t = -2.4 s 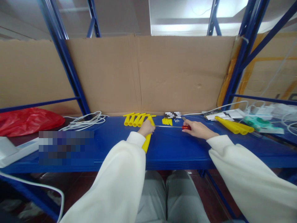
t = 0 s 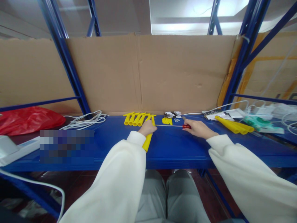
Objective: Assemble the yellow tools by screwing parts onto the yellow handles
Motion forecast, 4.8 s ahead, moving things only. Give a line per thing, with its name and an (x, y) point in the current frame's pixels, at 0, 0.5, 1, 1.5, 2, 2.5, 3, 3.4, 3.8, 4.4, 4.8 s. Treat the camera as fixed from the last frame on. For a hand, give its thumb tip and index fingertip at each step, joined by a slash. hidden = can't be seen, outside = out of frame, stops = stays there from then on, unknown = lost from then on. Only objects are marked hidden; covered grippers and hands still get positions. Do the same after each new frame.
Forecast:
left hand: (154, 128)/(155, 130) (154, 128)/(154, 130) (157, 126)/(154, 121) (156, 129)/(157, 122) (157, 128)/(157, 121) (158, 129)/(158, 122) (158, 129)/(159, 123) (158, 130)/(159, 124) (158, 129)/(160, 122) (160, 130)/(162, 123) (160, 129)/(163, 122)
right hand: (184, 127)/(185, 127) (183, 128)/(185, 128) (185, 129)/(186, 128) (181, 128)/(180, 126) (179, 122)/(174, 121) (179, 122)/(174, 122) (176, 121)/(174, 122) (176, 123)/(175, 123) (167, 122)/(166, 124) (166, 124)/(165, 126) (166, 123)/(166, 122)

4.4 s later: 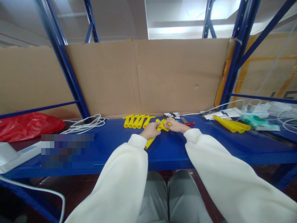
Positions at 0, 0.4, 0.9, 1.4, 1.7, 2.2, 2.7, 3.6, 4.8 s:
yellow T-shaped tool handle: (152, 138) (152, 139) (152, 139) (162, 123) (162, 123) (154, 132) (156, 133) stops
left hand: (159, 132)/(161, 124) (160, 131)/(162, 124) (160, 128)/(166, 124) (157, 129)/(164, 123) (159, 128)/(166, 122) (160, 122)/(157, 115) (162, 126)/(161, 118) (161, 126)/(159, 118) (165, 127)/(165, 121)
right hand: (165, 126)/(164, 127) (165, 125)/(166, 123) (165, 123)/(165, 120) (165, 122)/(165, 119) (170, 119)/(168, 117) (179, 121)/(176, 123) (177, 124)/(176, 124) (175, 125)/(177, 123) (163, 119)/(166, 120)

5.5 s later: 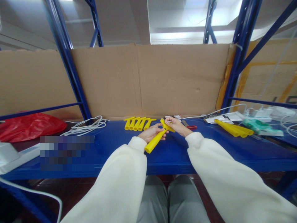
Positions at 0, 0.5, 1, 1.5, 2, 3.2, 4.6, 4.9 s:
red-handled screwdriver: (187, 128) (187, 128) (187, 128) (187, 128) (187, 128) (185, 125) (183, 121) (184, 121)
left hand: (166, 129)/(165, 124) (166, 130)/(165, 124) (166, 131)/(164, 124) (167, 129)/(165, 123) (161, 128)/(161, 121) (158, 128)/(157, 121) (159, 130)/(158, 122) (161, 129)/(159, 123)
right hand: (163, 121)/(166, 123) (163, 121)/(165, 122) (163, 123)/(166, 120) (163, 122)/(166, 120) (175, 121)/(174, 118) (186, 125)/(185, 125) (184, 122)/(183, 121) (185, 122)/(184, 122)

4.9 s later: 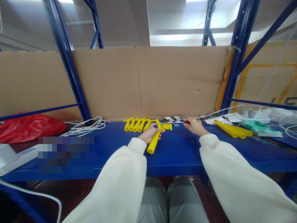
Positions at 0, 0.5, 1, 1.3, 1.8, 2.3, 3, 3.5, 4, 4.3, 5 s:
yellow T-shaped tool handle: (155, 138) (155, 137) (155, 137) (155, 137) (152, 138) (149, 138) stops
red-handled screwdriver: (183, 122) (183, 122) (183, 121) (182, 121) (181, 121) (179, 125) stops
left hand: (160, 130)/(159, 123) (160, 130)/(159, 123) (159, 129)/(159, 123) (159, 130)/(158, 123) (156, 130)/(155, 123) (152, 129)/(152, 122) stops
right hand: (184, 123)/(183, 123) (185, 123)/(183, 123) (185, 121)/(183, 121) (185, 121)/(183, 121) (183, 121)/(183, 120) (179, 124)/(180, 126) (179, 127)/(180, 127) stops

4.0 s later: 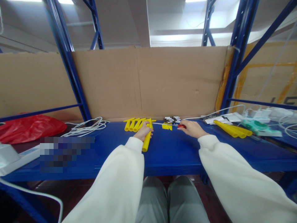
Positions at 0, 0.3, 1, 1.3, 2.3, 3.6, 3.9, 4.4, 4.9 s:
red-handled screwdriver: (178, 126) (178, 126) (177, 126) (177, 126) (177, 127) (177, 127) (177, 127) (177, 127) (182, 131)
right hand: (179, 126)/(180, 127) (179, 127)/(180, 126) (178, 126)/(179, 128) (178, 128)/(179, 126) (178, 128)/(179, 128) (178, 128)/(178, 130) (178, 129)/(179, 128) (177, 128)/(179, 130) (183, 131)/(183, 132)

